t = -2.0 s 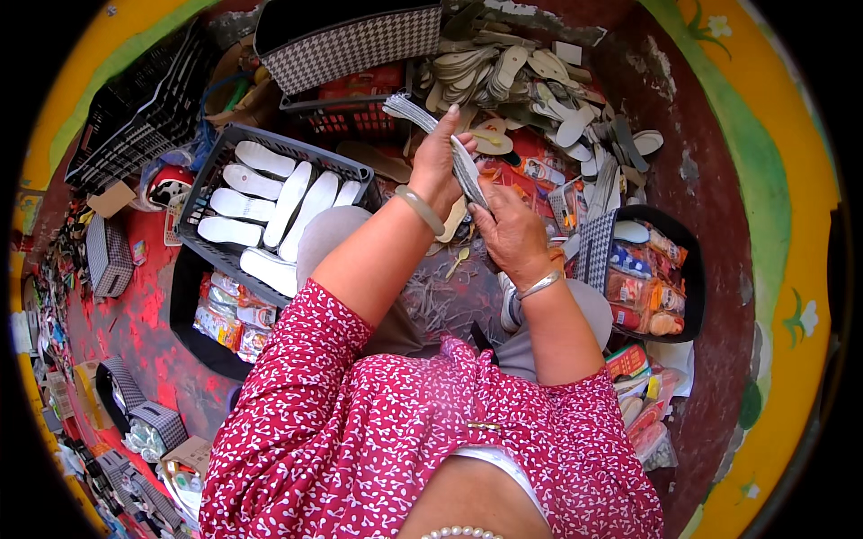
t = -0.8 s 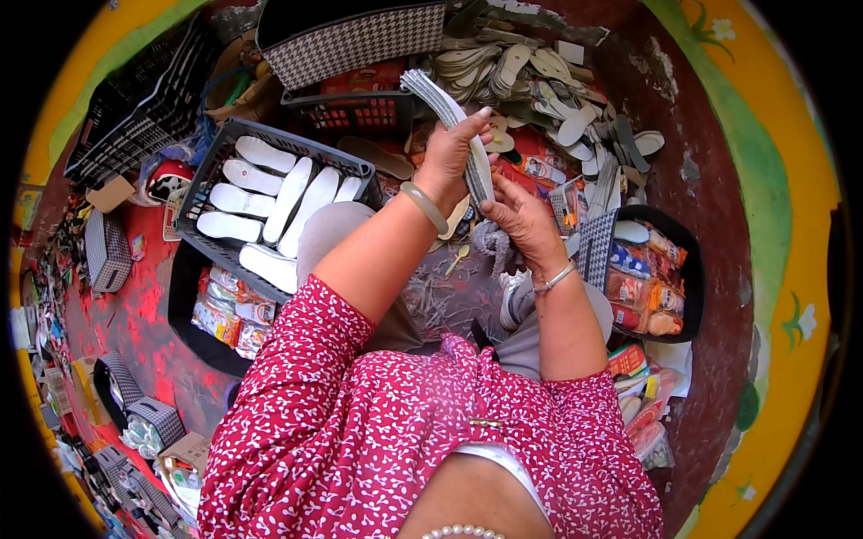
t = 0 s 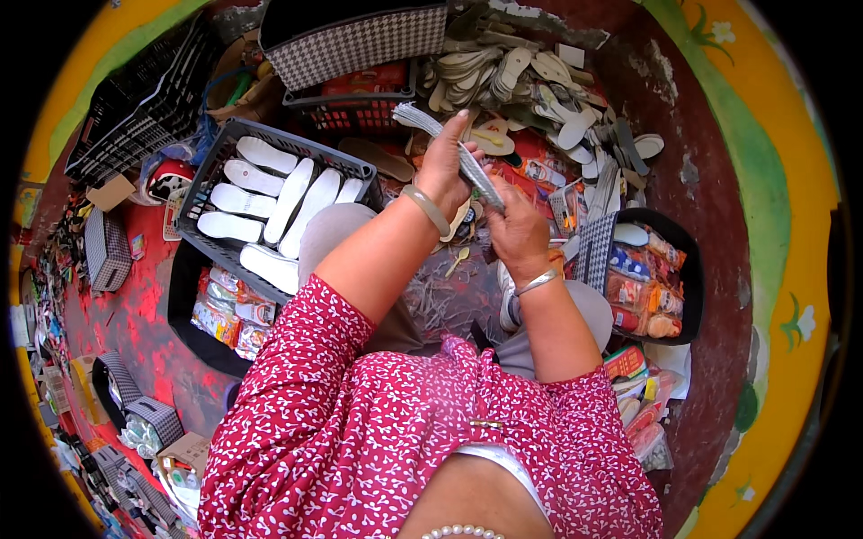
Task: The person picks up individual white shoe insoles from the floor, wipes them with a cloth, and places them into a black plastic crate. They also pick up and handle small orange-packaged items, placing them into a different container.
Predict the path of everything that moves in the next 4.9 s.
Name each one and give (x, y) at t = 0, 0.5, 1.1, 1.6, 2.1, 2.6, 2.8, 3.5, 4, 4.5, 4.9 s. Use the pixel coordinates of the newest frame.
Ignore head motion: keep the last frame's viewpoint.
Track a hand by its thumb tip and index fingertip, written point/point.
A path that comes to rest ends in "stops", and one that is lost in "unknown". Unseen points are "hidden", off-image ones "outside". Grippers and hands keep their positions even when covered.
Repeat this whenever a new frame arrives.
stack of white insoles: (456, 148) (482, 139) (479, 152) (474, 130) (467, 126) (468, 125) (473, 123) (498, 145) (486, 150) (469, 321) (453, 304)
grey cloth: (485, 240) (531, 254) (533, 269) (512, 249) (503, 238) (501, 243) (505, 247) (545, 253) (545, 242) (593, 329) (574, 303)
left hand: (463, 113)/(462, 130) (423, 72)/(432, 62) (403, 72)/(425, 76) (478, 116)/(489, 97) (485, 132)/(498, 109) (480, 126)/(500, 104) (490, 125)/(507, 108) (432, 79)/(450, 76) (381, 69)/(412, 78) (422, 249)/(456, 240) (434, 285)/(471, 266)
right hand: (482, 203)/(495, 173) (546, 192)/(531, 179) (555, 203)/(528, 190) (535, 185)/(512, 175) (522, 187)/(506, 174) (515, 191)/(497, 178) (521, 189)/(507, 174) (553, 201)/(543, 186) (555, 197)/(551, 180) (598, 291)/(573, 269) (593, 234)/(582, 204)

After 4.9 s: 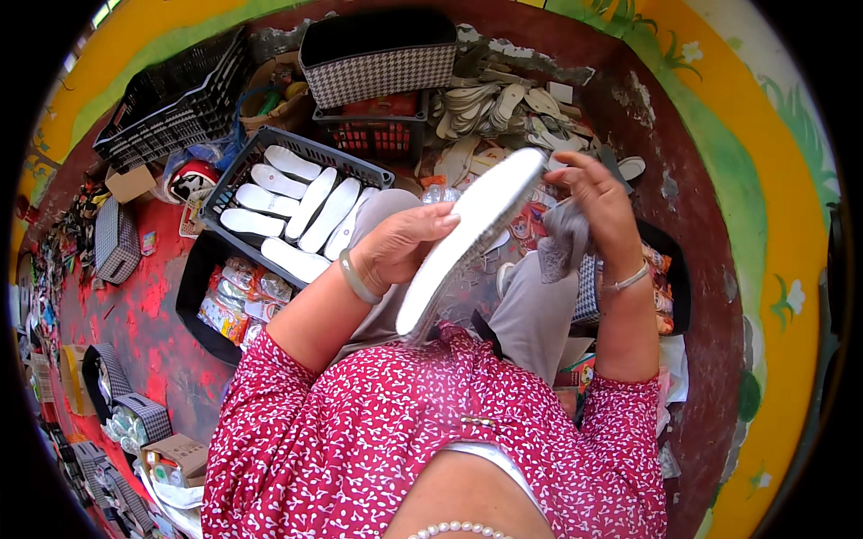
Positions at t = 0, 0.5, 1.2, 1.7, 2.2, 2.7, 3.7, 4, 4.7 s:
stack of white insoles: (469, 237) (448, 227) (416, 200) (414, 190) (407, 177) (460, 250) (453, 256) (453, 257) (457, 262)
grey cloth: (564, 239) (489, 154) (486, 254) (430, 222) (501, 278) (498, 248) (514, 257) (512, 258) (525, 256)
left hand: (456, 215)/(481, 212) (433, 210)/(451, 200) (401, 186)/(420, 174) (397, 176)/(416, 168) (391, 162)/(407, 151) (450, 233)/(481, 235) (446, 272)/(480, 268) (443, 268)/(482, 257) (453, 287)/(488, 268)
right hand: (570, 181)/(559, 163) (487, 153)/(489, 123) (518, 226)/(496, 204) (456, 225)/(438, 221) (518, 260)/(504, 256) (497, 183)/(485, 158) (509, 222)/(513, 191) (512, 223)/(516, 199) (524, 220)/(529, 201)

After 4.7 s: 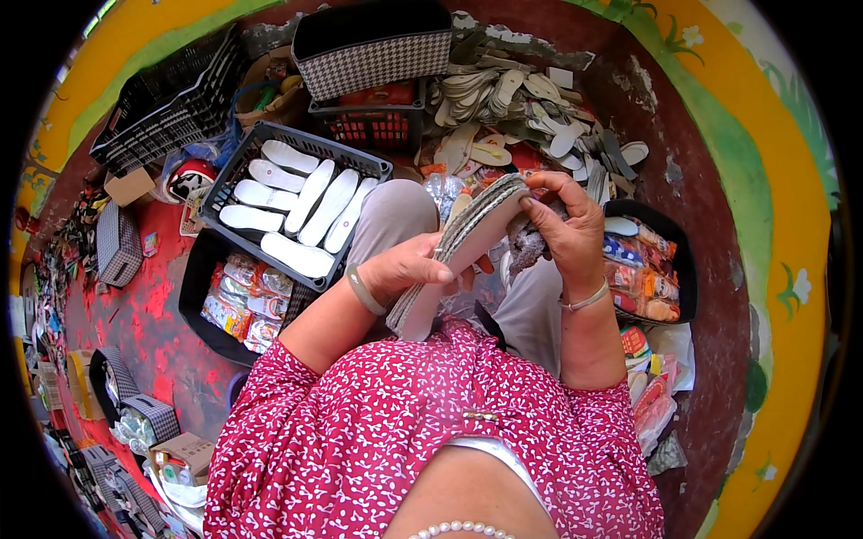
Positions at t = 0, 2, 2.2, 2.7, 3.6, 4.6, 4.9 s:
stack of white insoles: (456, 249) (470, 195) (461, 193) (441, 208) (388, 208) (280, 184) (305, 171)
grey cloth: (526, 243) (547, 252) (536, 250) (519, 266) (467, 253) (496, 255) (501, 259)
left hand: (451, 276)/(488, 256) (352, 174)/(423, 161) (380, 173)/(414, 163) (358, 188)/(391, 173) (386, 230)/(387, 198) (270, 181)/(273, 175) (301, 181)/(302, 169)
right hand: (524, 205)/(528, 186) (562, 188)/(553, 186) (554, 193)/(545, 191) (523, 209)/(515, 202) (464, 181)/(454, 178) (499, 195)/(491, 205) (506, 201)/(498, 209)

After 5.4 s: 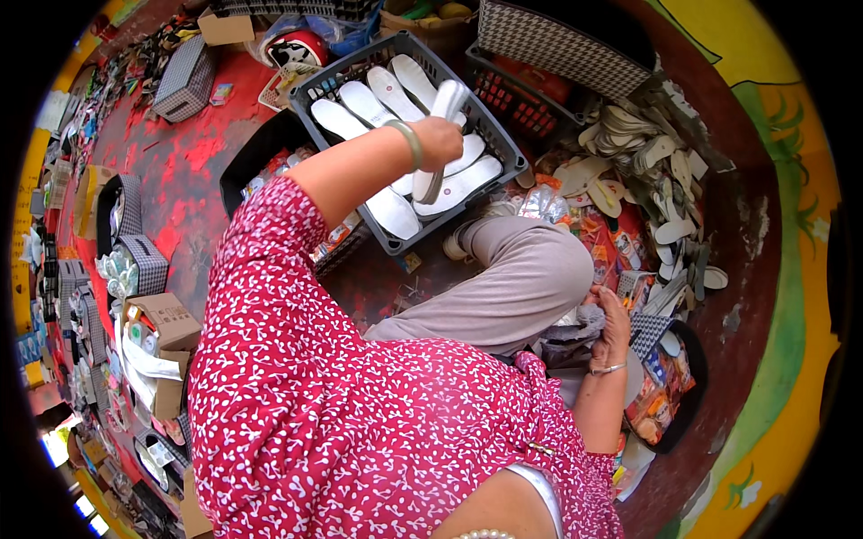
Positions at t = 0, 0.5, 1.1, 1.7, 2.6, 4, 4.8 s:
stack of white insoles: (438, 140) (461, 174) (463, 179) (464, 180) (474, 170) stops
grey cloth: (573, 330) (574, 328) (572, 327) (570, 327) (573, 326) (582, 327) (617, 353)
left hand: (437, 155)/(440, 155) (460, 191)/(460, 187) (458, 186)/(479, 184) (475, 186)/(469, 161) (445, 164)/(439, 160) (437, 193)/(431, 191) (596, 154)/(591, 149)
right hand: (604, 287)/(594, 287) (598, 288)/(589, 288) (596, 286)/(587, 287) (593, 287)/(586, 286) (599, 286)/(592, 287) (616, 295)/(608, 292) (662, 321)/(652, 320)

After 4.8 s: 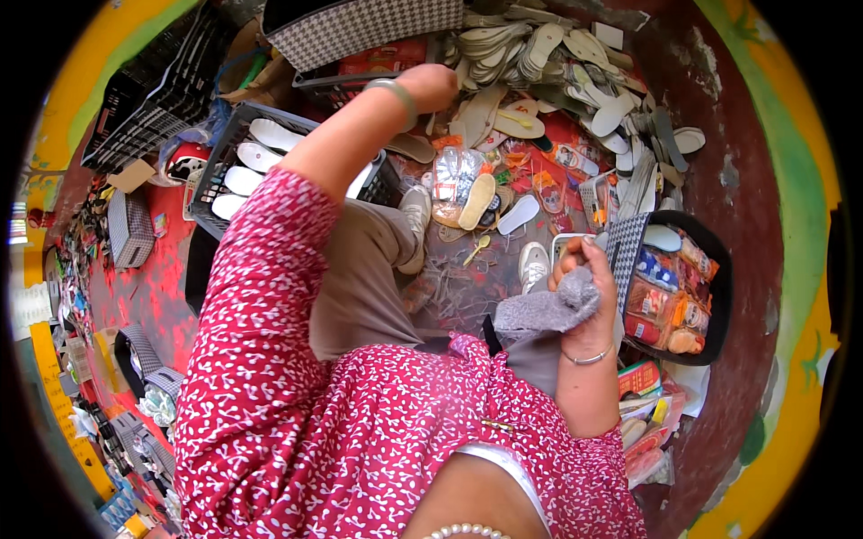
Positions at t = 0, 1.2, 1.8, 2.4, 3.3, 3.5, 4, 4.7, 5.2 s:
grey cloth: (546, 307) (583, 318) (584, 313) (585, 319) (575, 316) (592, 291) (567, 297) (484, 287) (470, 311)
small yellow fleece insole with white back: (476, 201) (454, 147) (490, 211) (493, 220) (521, 88) (544, 66) (434, 145) (442, 129) (470, 132)
tan patterned insole: hidden hidden (488, 201) (487, 202) (513, 157) (533, 174) (494, 213) (470, 209) (474, 223)
tan patterned insole: hidden hidden (496, 200) (496, 199) (530, 154) (561, 162) (562, 219) (482, 209) (485, 222)
clear plastic packet with orange print: (454, 181) (465, 165) (451, 175) stops
left hand: (449, 95)/(444, 93) (453, 175)/(433, 166) (464, 218)/(470, 212) (465, 218)/(468, 215) (516, 128)/(519, 120) (544, 108)/(551, 103) (473, 152)/(490, 145) (473, 135)/(504, 141) (496, 141)/(522, 151)
right hand: (594, 241)/(578, 248) (626, 267)/(609, 276) (618, 265)/(600, 275) (618, 268)/(600, 281) (612, 260)/(599, 262) (629, 249)/(624, 239) (574, 249)/(561, 233) (494, 233)/(482, 230) (491, 249)/(476, 248)

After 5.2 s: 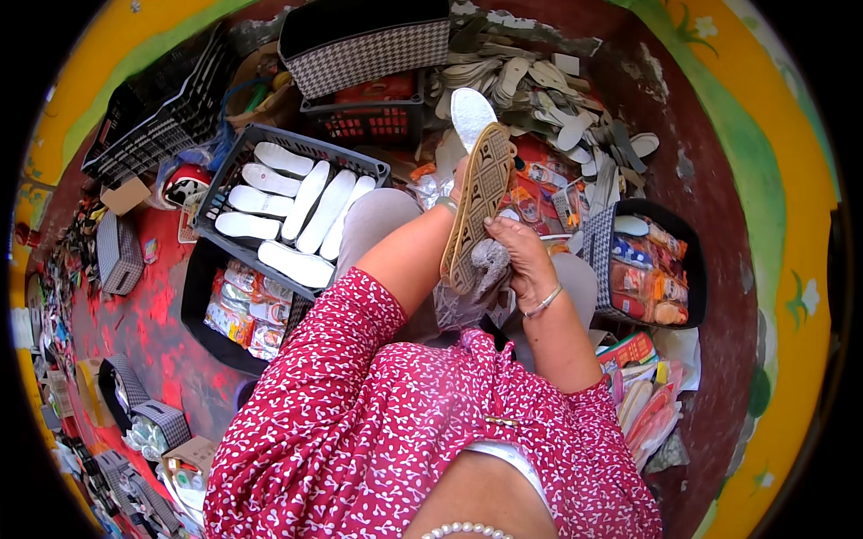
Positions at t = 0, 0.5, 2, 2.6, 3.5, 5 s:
grey cloth: (479, 276) (536, 265) (588, 284) (618, 503) (584, 473) (555, 256)
small yellow fleece insole with white back: (473, 121) (509, 144) (479, 134) (535, 171) (549, 187) (557, 197)
tan patterned insole: (472, 209) (542, 196) (641, 210) (685, 450) (648, 446) (657, 439)
tan patterned insole: (480, 209) (547, 194) (645, 210) (687, 452) (649, 448) (660, 438)
left hand: (485, 141)/(506, 146) (530, 181)/(535, 173) (511, 159)/(515, 177) (542, 198)/(540, 205) (548, 218)/(537, 223) (538, 227)/(540, 173)
right hand: (491, 219)/(478, 222) (553, 208)/(545, 203) (640, 267)/(632, 262) (656, 487)/(655, 478) (623, 463)/(622, 455) (575, 207)/(564, 207)

